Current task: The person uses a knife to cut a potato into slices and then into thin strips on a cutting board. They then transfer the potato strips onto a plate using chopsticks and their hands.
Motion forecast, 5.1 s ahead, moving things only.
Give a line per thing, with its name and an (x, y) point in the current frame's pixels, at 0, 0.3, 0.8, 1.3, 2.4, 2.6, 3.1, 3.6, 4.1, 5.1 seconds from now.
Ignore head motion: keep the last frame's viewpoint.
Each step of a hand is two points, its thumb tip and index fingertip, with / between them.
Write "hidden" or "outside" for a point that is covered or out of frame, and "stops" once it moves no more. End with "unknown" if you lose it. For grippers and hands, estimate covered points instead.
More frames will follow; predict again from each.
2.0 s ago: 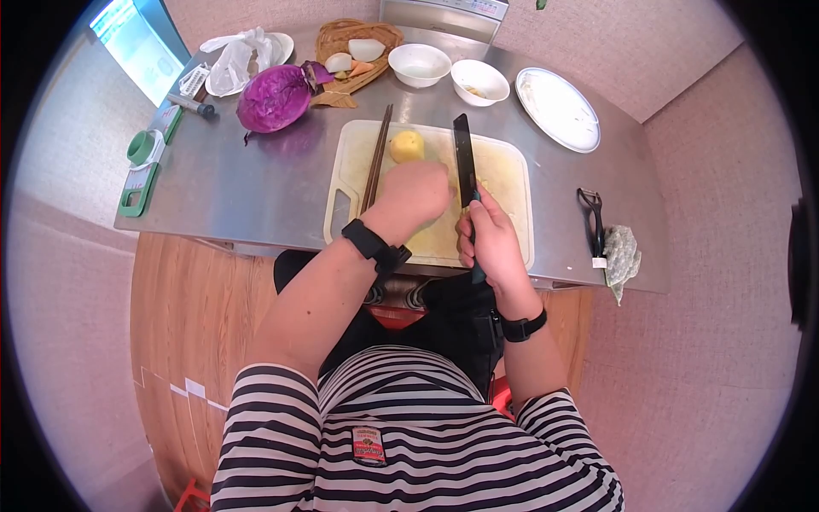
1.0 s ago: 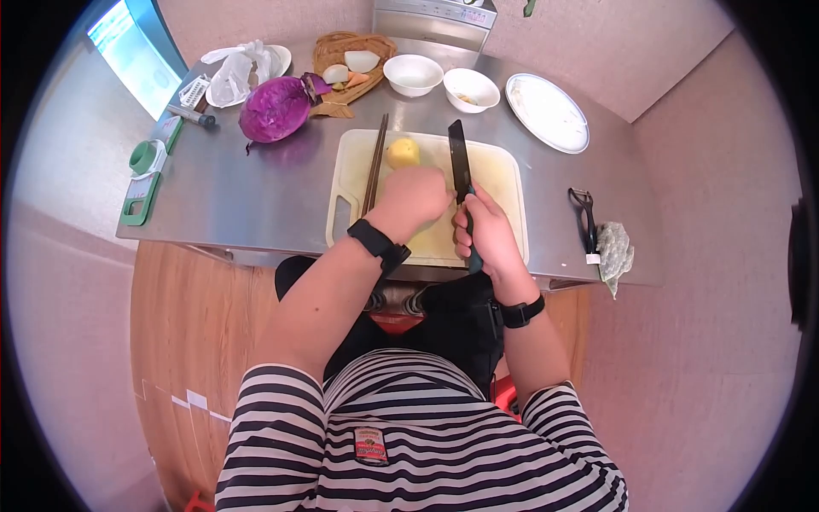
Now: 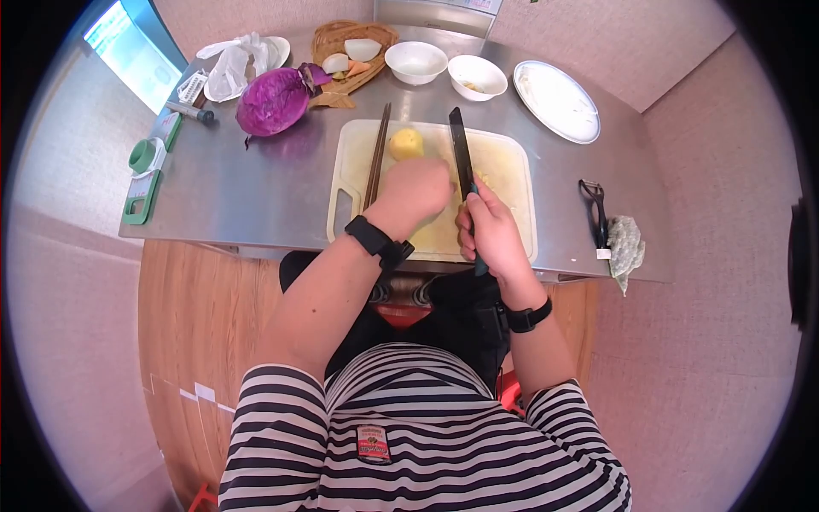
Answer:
black kitchen knife with teal handle: (466, 175) (464, 176) (477, 176) (483, 182) (475, 203) (474, 209) (473, 204) (473, 211) (510, 200) (523, 212)
left hand: (450, 188)/(434, 187) (452, 188)/(435, 186) (453, 188)/(436, 182) (454, 169)/(438, 160) (482, 171)/(465, 155) (484, 189)/(474, 178) (490, 175)/(485, 160) (481, 199)/(485, 179) (485, 156)/(474, 139) (483, 197)/(480, 172)
right hand: (471, 196)/(464, 174) (470, 198)/(461, 174) (484, 199)/(477, 175) (483, 229)/(494, 213) (474, 243)/(484, 231) (475, 244)/(482, 233) (473, 249)/(482, 234) (474, 250)/(481, 231) (513, 231)/(512, 221) (527, 234)/(523, 229)

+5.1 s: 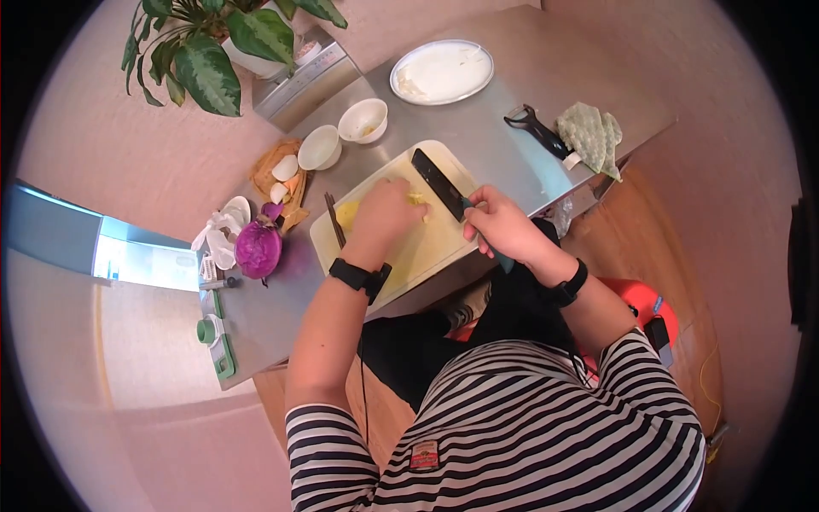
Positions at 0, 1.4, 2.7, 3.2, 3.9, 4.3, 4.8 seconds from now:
black kitchen knife with teal handle: (452, 198) (447, 173) (445, 166) stops
bunch of potato strips: hidden (403, 119) (423, 57) (427, 57) (433, 54) (427, 56) (427, 56)
left hand: (420, 210)/(408, 193) (396, 112)/(398, 108) (421, 51)/(417, 51) (430, 52)/(428, 51) (422, 56)/(424, 50) (424, 39)/(427, 35) (388, 109)/(383, 108)
right hand: (465, 213)/(467, 209) (469, 188)/(465, 186) stops

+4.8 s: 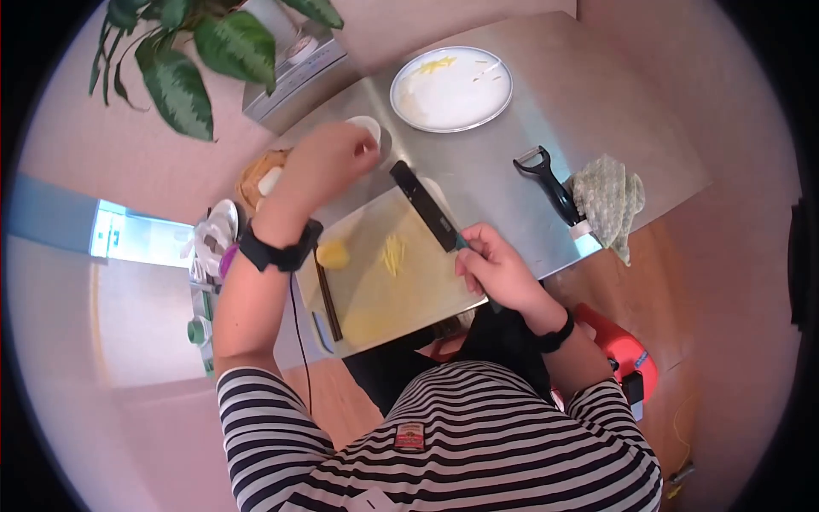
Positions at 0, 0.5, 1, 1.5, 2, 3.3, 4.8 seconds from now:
thin potato strip: hidden hidden hidden (375, 267) (421, 86) hidden hidden
left hand: (372, 154)/(368, 149) (376, 261)/(372, 261) (376, 264)/(375, 263) (365, 248)/(359, 245) (410, 93)/(405, 89) (419, 68)/(406, 65) (382, 260)/(376, 262)

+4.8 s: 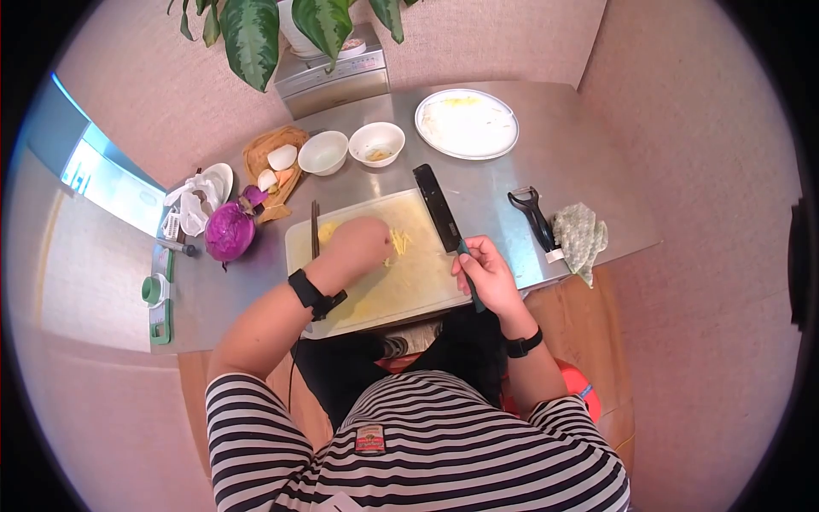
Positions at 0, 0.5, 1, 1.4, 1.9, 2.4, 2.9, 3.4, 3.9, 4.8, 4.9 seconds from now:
small pinch of potato strips: hidden hidden (393, 255) (419, 178) hidden hidden hidden hidden hidden hidden hidden
left hand: (385, 249)/(378, 250) (389, 252)/(381, 249) (391, 240)/(386, 240) (417, 171)/(410, 168) (479, 100)/(480, 99) (483, 98)/(483, 99) (472, 98)/(471, 94) (463, 85)/(456, 82) (392, 240)/(374, 238) (390, 247)/(390, 245) (388, 243)/(389, 243)

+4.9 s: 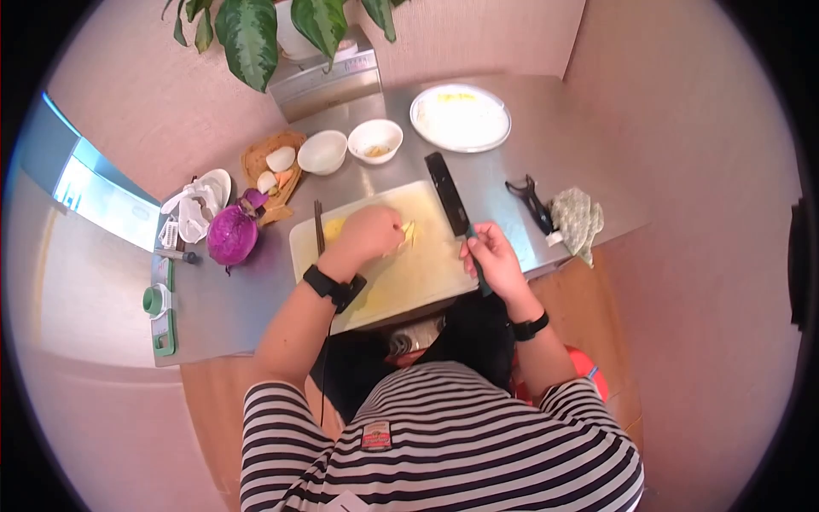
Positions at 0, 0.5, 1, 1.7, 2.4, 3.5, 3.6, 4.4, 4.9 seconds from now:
black kitchen knife with teal handle: (456, 212) (456, 212) (459, 214) (459, 212) (478, 202) stops
few potato strips: hidden (392, 247) (396, 241) (412, 184) (442, 114) (462, 157) (461, 161) (404, 214) hidden
left hand: (395, 235)/(395, 235) (383, 253)/(377, 251) (385, 246)/(379, 245) (404, 187)/(393, 185) (438, 114)/(428, 114) (449, 160)/(444, 157) (446, 165)/(443, 161) (395, 220)/(385, 219) (386, 235)/(381, 236)
right hand: (470, 240)/(469, 230) (470, 242)/(468, 232) (470, 242)/(467, 234) (469, 240)/(467, 232) (484, 232)/(482, 224) stops

